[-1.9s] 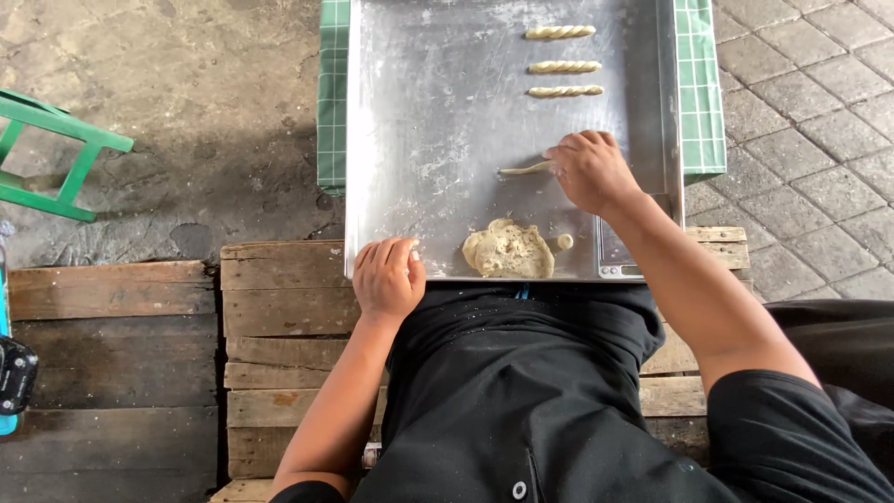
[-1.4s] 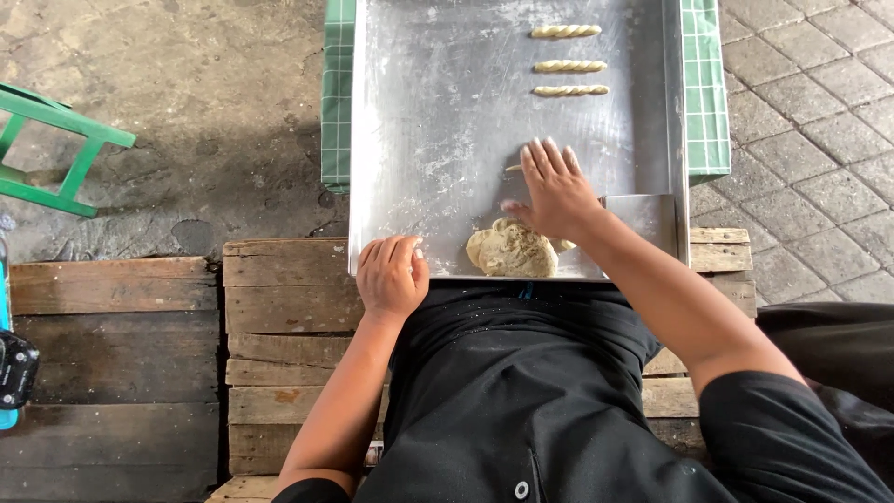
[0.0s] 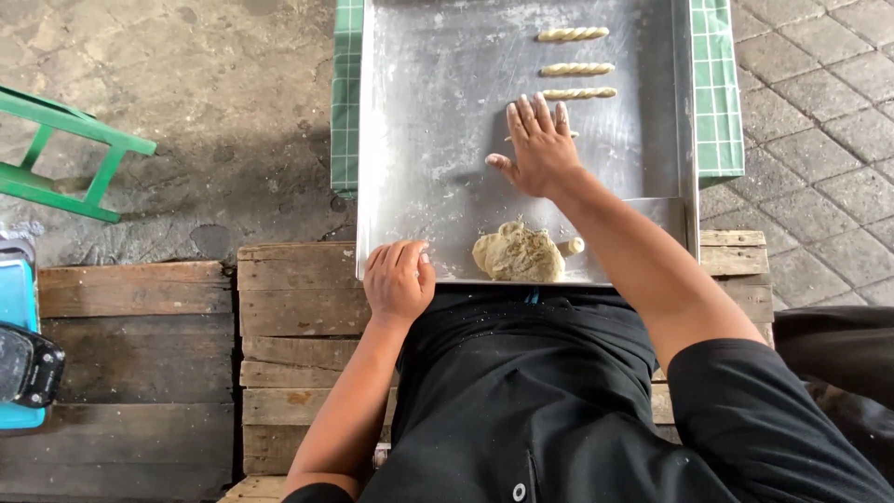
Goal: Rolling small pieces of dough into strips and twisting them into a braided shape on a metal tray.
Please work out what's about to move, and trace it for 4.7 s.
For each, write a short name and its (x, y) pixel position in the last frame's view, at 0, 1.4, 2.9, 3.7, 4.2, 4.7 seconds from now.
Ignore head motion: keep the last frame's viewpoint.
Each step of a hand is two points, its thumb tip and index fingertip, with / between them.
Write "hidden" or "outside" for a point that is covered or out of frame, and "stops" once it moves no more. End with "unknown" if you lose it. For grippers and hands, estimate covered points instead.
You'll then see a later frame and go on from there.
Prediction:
thin smooth dough strip: (542, 136) (549, 176) (544, 162) (546, 160) (546, 159) (550, 171)
right hand: (485, 157)/(511, 109) (546, 218)/(561, 176) (500, 139)/(518, 86) (473, 159)/(490, 100) (492, 93)/(511, 31) (499, 215)/(530, 165)

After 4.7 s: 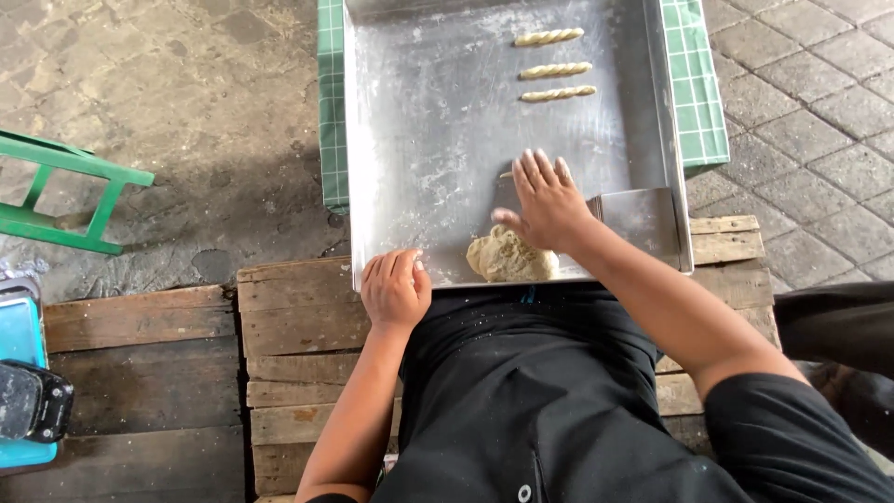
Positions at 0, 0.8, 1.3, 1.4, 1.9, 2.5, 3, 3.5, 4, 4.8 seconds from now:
thin smooth dough strip: (535, 170) (535, 178) (531, 153) (529, 151) (539, 195) (527, 149) (533, 163) (528, 143) (537, 175) hidden
right hand: (489, 218)/(516, 166) (558, 161)/(589, 119) (480, 160)/(509, 113) (479, 156)/(505, 110) (501, 245)/(526, 198) (497, 103)/(526, 51) (479, 201)/(505, 157) (498, 108)/(521, 66) (498, 238)/(514, 190) (476, 163)/(493, 108)

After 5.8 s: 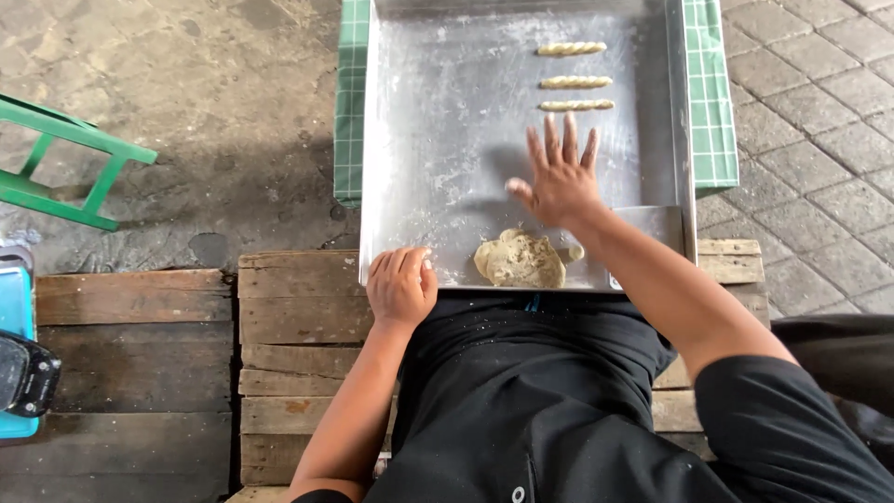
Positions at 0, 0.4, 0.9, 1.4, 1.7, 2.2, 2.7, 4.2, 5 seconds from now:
thin smooth dough strip: hidden (557, 165) (557, 162) (561, 181) (561, 181) (559, 183) (554, 185) (558, 154) (564, 153)
left hand: (424, 262)/(427, 255) (423, 263)/(425, 254) (424, 262)/(427, 253) (423, 260)/(428, 253) (424, 260)/(427, 252) (459, 243)/(455, 224) (526, 197)/(527, 176) (464, 211)/(465, 219) (472, 222)/(474, 222)
right hand: (505, 178)/(530, 130) (528, 96)/(565, 44) (523, 169)/(548, 124) (560, 218)/(584, 175) (575, 202)/(588, 171) (567, 191)/(568, 176) (567, 191)/(569, 178) (508, 190)/(534, 146) (516, 190)/(539, 143)

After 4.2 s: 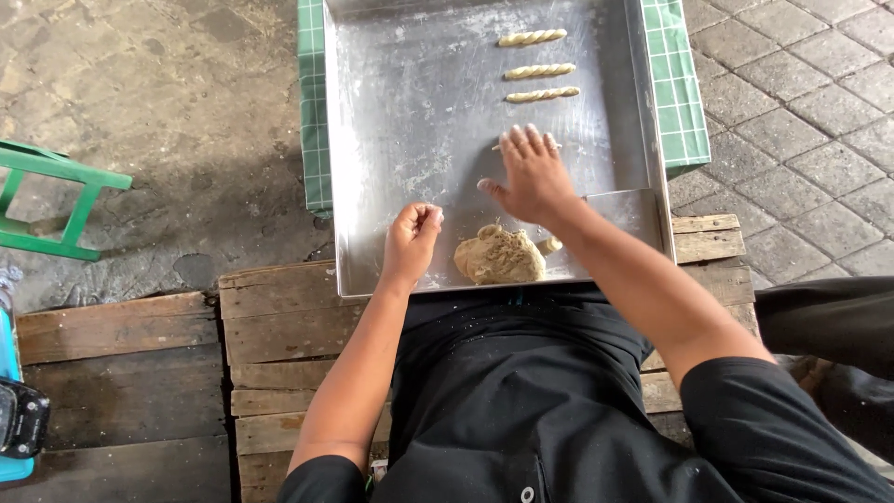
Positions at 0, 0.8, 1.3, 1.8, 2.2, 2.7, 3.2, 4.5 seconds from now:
thin smooth dough strip: (527, 145) (531, 145) (548, 154) (548, 134) (546, 157) (538, 137) (541, 133) (542, 126)
left hand: (436, 212)/(439, 219) (446, 222)/(449, 222) (447, 223)/(448, 223) (451, 225)/(450, 225) (452, 226)/(452, 224) (454, 228)/(454, 224) stops
right hand: (479, 186)/(503, 139) (487, 186)/(507, 136) (490, 166)/(525, 128) (498, 157)/(536, 119) (498, 196)/(535, 147) (481, 170)/(512, 128) (487, 159)/(520, 116) (490, 157)/(513, 109)

